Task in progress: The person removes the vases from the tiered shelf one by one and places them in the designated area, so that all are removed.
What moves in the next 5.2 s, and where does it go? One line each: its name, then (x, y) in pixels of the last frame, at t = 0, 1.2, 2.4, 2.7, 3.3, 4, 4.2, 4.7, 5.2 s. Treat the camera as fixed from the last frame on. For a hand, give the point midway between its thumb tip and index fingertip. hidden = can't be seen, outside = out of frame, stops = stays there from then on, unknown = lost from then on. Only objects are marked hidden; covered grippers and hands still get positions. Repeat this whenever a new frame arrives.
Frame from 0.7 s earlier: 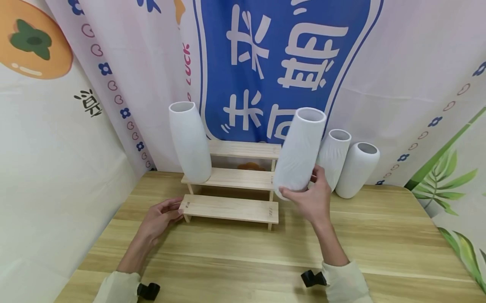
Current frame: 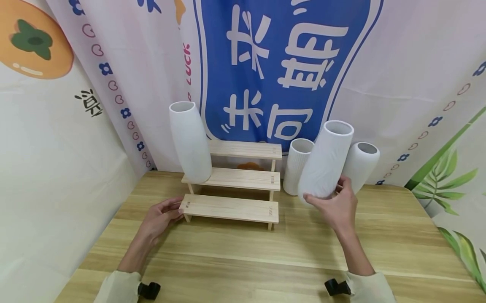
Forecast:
white vase with wavy texture: (325, 164) (322, 180) (316, 180) stops
right hand: (313, 185) (312, 196) (308, 194) (315, 186) (310, 184) (277, 177) (266, 174) (229, 158) (204, 147)

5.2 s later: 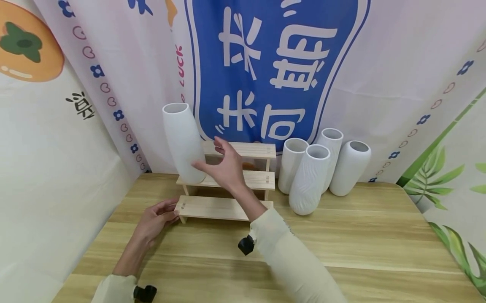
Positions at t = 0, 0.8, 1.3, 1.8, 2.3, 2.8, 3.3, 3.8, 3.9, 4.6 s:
tall smooth white vase: (184, 144) (184, 144) (192, 146) (210, 151) (228, 158) (248, 167) (255, 172) (261, 179) (261, 180) (270, 182)
right hand: (198, 148) (181, 147) (187, 151) (204, 158) (220, 167) (238, 176) (246, 182) (250, 188) (251, 189) (260, 191)

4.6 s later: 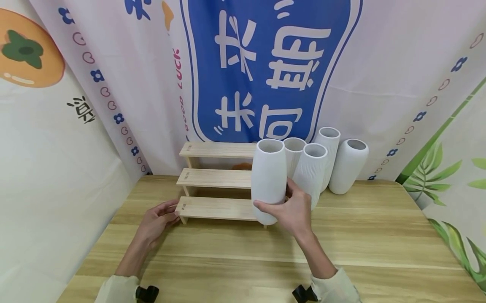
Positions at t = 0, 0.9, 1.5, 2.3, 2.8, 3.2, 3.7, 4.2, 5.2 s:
tall smooth white vase: (269, 182) (299, 183) (307, 184) (331, 184) (347, 185) (355, 187) (357, 188) (350, 180) (345, 179)
right hand: (258, 190) (286, 192) (293, 193) (315, 194) (332, 193) (340, 194) (342, 193) (335, 186) (333, 185)

